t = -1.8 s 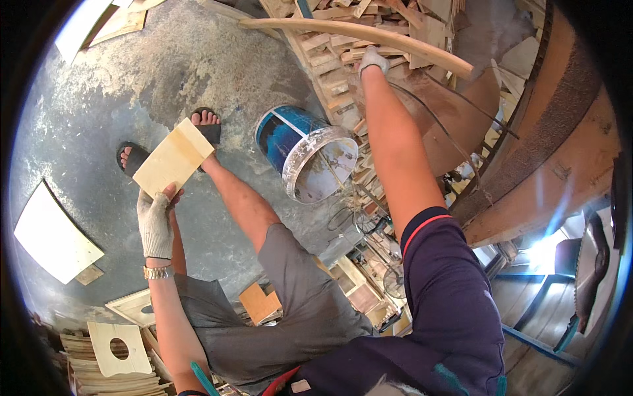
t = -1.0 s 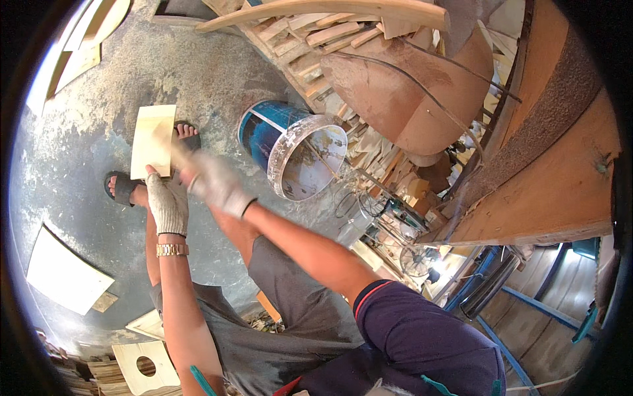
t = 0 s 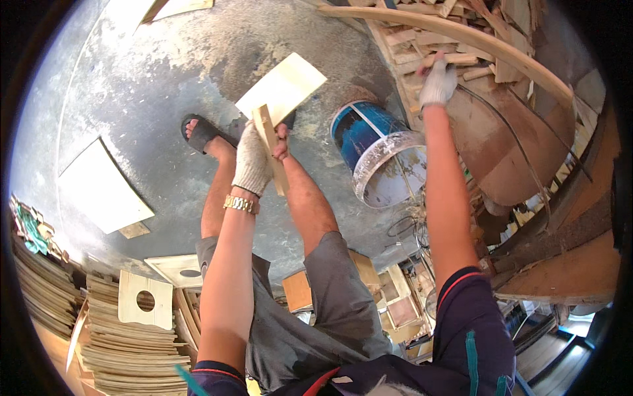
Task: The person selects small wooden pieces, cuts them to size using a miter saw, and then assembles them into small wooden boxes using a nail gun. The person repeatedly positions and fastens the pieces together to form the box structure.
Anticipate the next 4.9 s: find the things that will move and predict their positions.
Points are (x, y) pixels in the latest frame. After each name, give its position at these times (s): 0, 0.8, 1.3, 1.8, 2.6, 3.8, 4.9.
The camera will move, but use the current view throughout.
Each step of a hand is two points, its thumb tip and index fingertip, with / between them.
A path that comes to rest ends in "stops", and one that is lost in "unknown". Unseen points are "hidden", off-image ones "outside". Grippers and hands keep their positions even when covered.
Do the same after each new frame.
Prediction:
pale rectangular plywood panel: (282, 91) (300, 85) (279, 84) (285, 104) (276, 104) (264, 101) (273, 98)
narrow pale wooden strip: (271, 149) (282, 148) (279, 155) (273, 163) (273, 159) (266, 158) (274, 155)
flat orange-brown wooden slat: hidden (335, 103) (306, 98) (402, 90) hidden hidden hidden
left hand: (254, 117)/(275, 119) (266, 114)/(286, 117) (260, 121)/(291, 126) (270, 133)/(282, 142) (270, 130)/(284, 136) (260, 126)/(278, 132) (269, 123)/(284, 128)
right hand: (439, 51)/(433, 57) (335, 106)/(326, 100) (301, 115)/(301, 107) (401, 96)/(395, 90) (476, 42)/(472, 44) (449, 35)/(451, 35) (428, 110)/(420, 108)

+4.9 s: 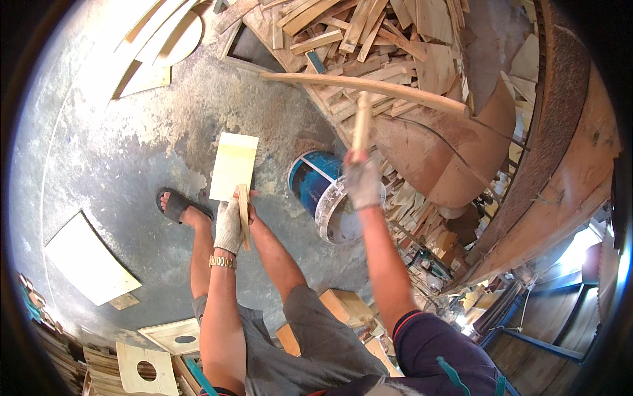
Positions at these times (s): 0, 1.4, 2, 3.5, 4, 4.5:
pale rectangular plywood panel: (233, 167) (200, 167) (205, 165) (209, 163) stops
narrow pale wooden strip: (243, 217) (228, 213) (230, 214) stops
narrow tan wooden strip: (362, 127) (239, 198) (243, 200) stops
bunch of short wooden strips: hidden hidden hidden (416, 61) (364, 33) (418, 36)
left hand: (234, 190)/(248, 192) (209, 193)/(222, 189) (212, 191)/(228, 185) (217, 186)/(230, 182) stops
right hand: (366, 148)/(360, 149) (364, 44)/(385, 43) (399, 60)/(407, 47) (413, 59)/(407, 52) (353, 33)/(358, 27) (398, 37)/(410, 41)

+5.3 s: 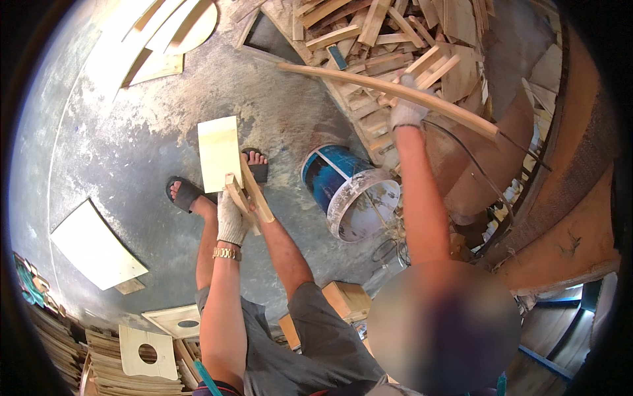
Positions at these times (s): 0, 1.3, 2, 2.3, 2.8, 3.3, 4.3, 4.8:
pale rectangular plywood panel: (220, 153) (224, 155) (222, 157) (225, 156) (222, 156) (208, 159) stops
bunch of short wooden strips: (423, 73) (388, 128) (333, 139) (332, 138) (382, 122) (302, 149) outside outside
left hand: (228, 178)/(243, 176) (231, 185)/(240, 182) (232, 186)/(241, 181) (229, 183)/(242, 181) (229, 183)/(240, 180) (218, 184)/(232, 179) (213, 186)/(229, 179) (212, 186)/(229, 181)
right hand: (400, 71)/(415, 72) (373, 129)/(383, 127) (321, 150)/(331, 147) (320, 148)/(331, 141) (365, 124)/(378, 123) (287, 163)/(290, 163) outside outside

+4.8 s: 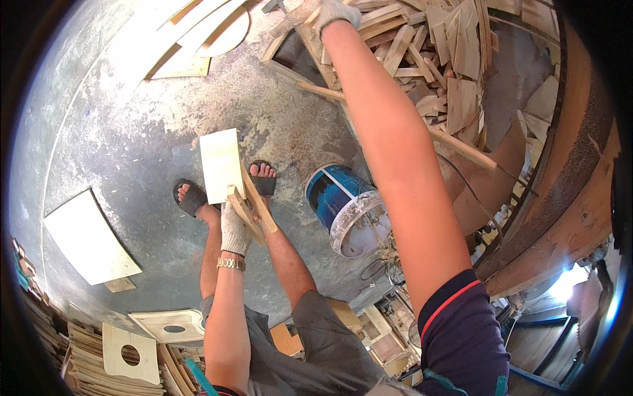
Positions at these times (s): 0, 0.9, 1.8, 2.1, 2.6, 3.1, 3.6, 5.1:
pale rectangular plywood panel: (222, 165) (224, 165) (225, 165) (218, 170) (214, 179) (216, 175) (215, 174) (220, 173)
narrow pale wooden strip: (246, 215) (248, 214) (248, 215) (242, 219) (237, 227) (239, 225) (239, 222) (243, 222)
narrow tan wooden strip: (258, 200) (260, 200) (262, 202) (255, 205) (250, 215) (252, 212) stops
bunch of short wooden strips: (318, 12) (343, 76) (278, 133) (279, 169) (342, 91) (370, 27) (301, 25) (355, 56)
left hand: (226, 193)/(241, 190) (228, 191)/(244, 188) (231, 194)/(244, 187) (226, 198)/(237, 192) (221, 207)/(234, 202) (222, 204)/(233, 199) (223, 202)/(234, 196) (225, 200)/(239, 195)
right hand: outside/(340, 7) (343, 76)/(335, 57) (272, 154)/(277, 138) (274, 190)/(278, 172) (327, 101)/(327, 94) (360, 24)/(369, 27) (307, 6)/(324, 16) (346, 57)/(345, 58)

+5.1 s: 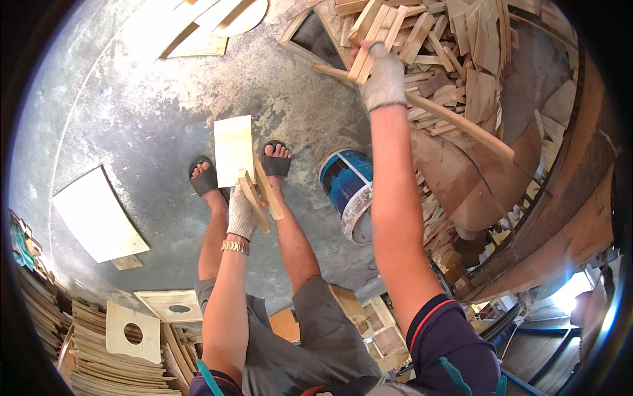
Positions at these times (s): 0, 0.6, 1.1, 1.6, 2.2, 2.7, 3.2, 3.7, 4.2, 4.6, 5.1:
pale rectangular plywood panel: (233, 150) (196, 247) (223, 361) (438, 327) (460, 314) (473, 312) (474, 274) (482, 254) (485, 274) stops
narrow pale wooden strip: (254, 201) (212, 277) (144, 284) (360, 289) (422, 286) (436, 294) (440, 247) (453, 225) (445, 255) (457, 248) (448, 241)
narrow tan wooden strip: (267, 188) (234, 275) (198, 342) (384, 350) (425, 337) (447, 333) (450, 293) (460, 271) (460, 293) stops
bunch of short wooden strips: (376, 40) (350, 298) (326, 351) (275, 356) (277, 348) (369, 351) (396, 352) (383, 385) (431, 330) (470, 297) (476, 282)
left hand: (237, 178)/(251, 173) (197, 246)/(211, 239) (153, 279)/(142, 225) (368, 294)/(398, 266) (418, 290)/(440, 273) (453, 293)/(449, 273) (440, 251)/(454, 236) (458, 232)/(459, 216) (469, 246)/(459, 242) (483, 241)/(468, 238) (488, 227)/(467, 226)
right hand: (367, 40)/(365, 41) (333, 309)/(343, 299) (304, 346)/(307, 341) (255, 349)/(253, 345) (264, 338)/(259, 335) (348, 346)/(347, 343) (382, 346)/(376, 345) (371, 376)/(368, 377) (411, 331)/(412, 326) (453, 302)/(455, 291) (466, 285)/(473, 276)

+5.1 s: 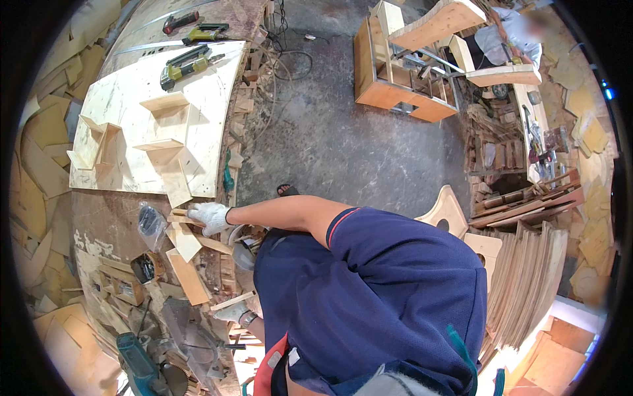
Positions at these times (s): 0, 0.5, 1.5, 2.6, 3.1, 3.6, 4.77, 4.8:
pale rectangular plywood panel: (184, 240) (184, 240) (184, 240) (184, 240) (183, 255) (232, 364) (208, 348) (206, 347)
narrow pale wooden strip: (232, 301) (229, 292) (202, 244) (263, 216) (250, 184) (202, 314) (191, 326) (191, 327)
left hand: (211, 307)/(217, 294) (215, 299)/(211, 297) (197, 264)/(191, 261) (237, 241)/(233, 238) (194, 258)/(192, 258) (247, 369)/(240, 372) (215, 358)/(209, 356) (213, 357)/(207, 354)
right hand: (205, 232)/(191, 216) (224, 220)/(214, 208) (353, 204)/(354, 205) (279, 190)/(277, 194) (259, 156)/(255, 159) (199, 297)/(200, 294) (190, 315)/(184, 309) (189, 314)/(183, 308)

